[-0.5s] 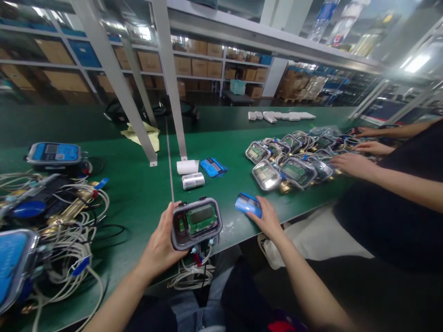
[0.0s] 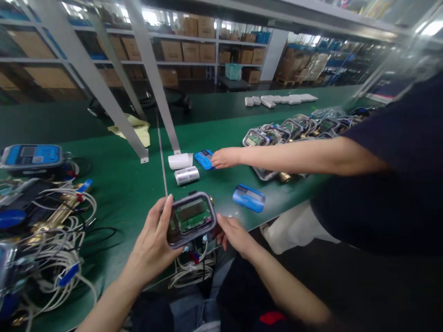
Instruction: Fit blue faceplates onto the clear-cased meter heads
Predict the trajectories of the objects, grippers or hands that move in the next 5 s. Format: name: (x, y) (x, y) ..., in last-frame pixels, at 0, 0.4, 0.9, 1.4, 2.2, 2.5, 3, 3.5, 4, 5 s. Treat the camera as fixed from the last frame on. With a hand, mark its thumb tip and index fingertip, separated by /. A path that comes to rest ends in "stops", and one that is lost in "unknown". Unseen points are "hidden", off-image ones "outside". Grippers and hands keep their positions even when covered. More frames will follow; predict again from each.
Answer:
clear-cased meter with brass fitting and cables: (191, 219) (157, 237) (204, 202) (190, 218) stops
silver label roll: (186, 175) (186, 175) (186, 175) (186, 175) (189, 177) (189, 177) (193, 183) (198, 180) (202, 177) (214, 167)
left hand: (177, 236)/(168, 199) (165, 258)/(116, 217) (151, 212)/(123, 175) (165, 214)/(156, 191) (189, 183)/(185, 169) (189, 183)/(187, 171) unknown
right hand: (220, 213)/(215, 228) (182, 256)/(192, 241) (222, 201)/(216, 211) (233, 197)/(229, 205) (191, 179)/(189, 171) (188, 176)/(187, 174) (191, 174)/(189, 175) (197, 175)/(198, 171) (202, 170)/(201, 170) (227, 169)/(227, 159)

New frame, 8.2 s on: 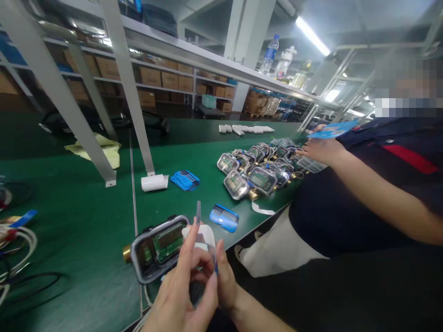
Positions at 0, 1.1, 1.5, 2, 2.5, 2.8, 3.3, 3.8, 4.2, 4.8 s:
small barcode sticker: (199, 210) (191, 201) (168, 193) (169, 189) (177, 215) (184, 235) (183, 233) stops
blue faceplate: (204, 245) (235, 217) (197, 226) (201, 239) (211, 223) (203, 226) stops
left hand: (209, 265)/(195, 222) (213, 253)/(191, 213) (182, 239)/(159, 203) (177, 233)/(162, 197) (158, 234)/(176, 234) (150, 235)/(174, 239) (149, 234)/(174, 243) (151, 233)/(176, 239) (153, 232)/(175, 240) (162, 235)/(177, 241)
right hand: (221, 238)/(187, 228) (248, 233)/(247, 213) (226, 241)/(236, 200) (220, 226)/(222, 223) (234, 216)/(239, 219) (228, 218)/(232, 221) (226, 217)/(230, 220) stops

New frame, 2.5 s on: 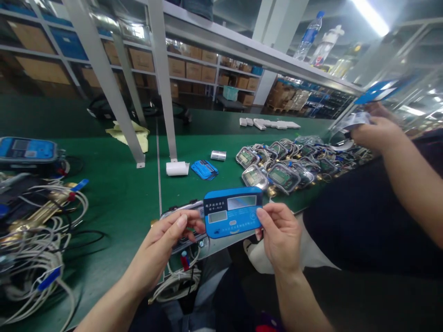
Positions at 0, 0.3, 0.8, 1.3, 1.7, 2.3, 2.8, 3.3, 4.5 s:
small barcode sticker: (203, 200) (209, 218) (208, 216) (209, 216) (208, 216) (208, 215) (200, 213) (175, 217) (191, 219)
blue faceplate: (233, 212) (225, 213) (224, 213) (225, 212) (224, 212) (223, 211) (218, 211) (214, 217) (209, 214)
left hand: (188, 213)/(200, 217) (181, 213)/(198, 221) (181, 211)/(199, 224) (182, 211)/(200, 221) (184, 211)/(200, 222) (191, 215)/(201, 223) (195, 222)/(192, 213) (166, 210)/(183, 216) (166, 210)/(184, 222)
right hand: (258, 208)/(261, 212) (251, 209)/(254, 213) (248, 209)/(252, 212) (248, 209)/(251, 213) (248, 208)/(252, 213) (246, 208)/(249, 213) (241, 217)/(243, 218) (237, 214)/(239, 217) (232, 212)/(235, 216)

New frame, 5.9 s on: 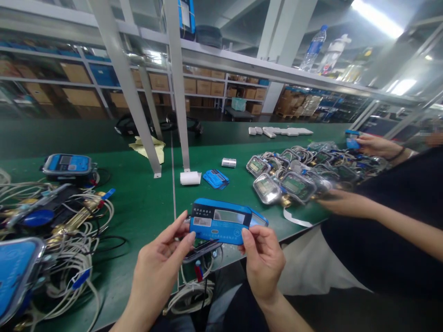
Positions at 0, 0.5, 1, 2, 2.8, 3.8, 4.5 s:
clear-cased meter with brass fitting and cables: (199, 243) (199, 243) (199, 243) (195, 234) (197, 235) stops
small barcode sticker: (202, 221) (192, 242) (188, 243) stops
blue faceplate: (220, 222) (205, 231) (200, 235) stops
left hand: (193, 232)/(189, 215) (186, 257)/(186, 265) (182, 251)/(178, 264) (180, 250)/(179, 258) (180, 252)/(178, 260) (180, 254)/(176, 262) (181, 223)/(178, 218)
right hand: (244, 231)/(245, 234) (227, 231)/(231, 232) (223, 234)/(227, 242) (219, 236)/(220, 244) (219, 235)/(220, 244) (220, 235)/(222, 244) (220, 236)/(229, 241)

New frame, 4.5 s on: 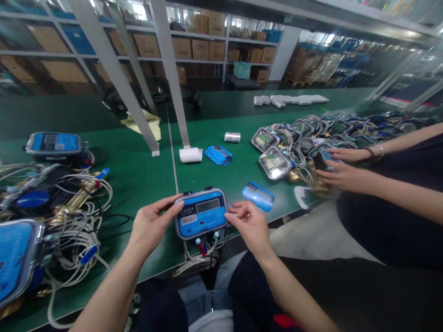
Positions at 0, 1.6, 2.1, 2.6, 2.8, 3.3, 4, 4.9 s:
clear-cased meter with brass fitting and cables: (201, 214) outside (105, 143) (95, 150) stops
blue faceplate: (201, 213) hidden (101, 134) (94, 142) hidden hidden hidden hidden
clear-cased meter with brass fitting and cables: (275, 163) (275, 163) (275, 163) (275, 163) (275, 163) (275, 163) (274, 168) (283, 123)
right hand: (225, 213)/(236, 217) (246, 212)/(244, 210) (247, 206)/(243, 212) (269, 190)/(266, 193) (277, 194)/(274, 194) (303, 174)/(299, 174) (271, 146)/(274, 145) (303, 100)/(302, 108)

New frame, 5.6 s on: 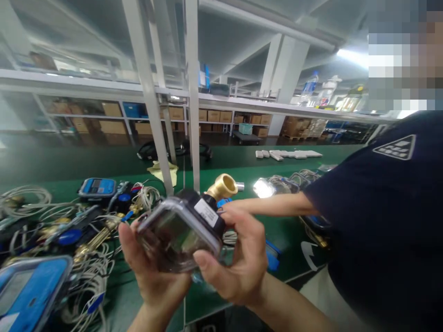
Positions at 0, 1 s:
clear-cased meter with brass fitting and cables: (180, 235) (189, 247)
left hand: (198, 243)/(125, 228) (188, 264)/(164, 226)
right hand: (204, 249)/(230, 207) (240, 308)/(239, 323)

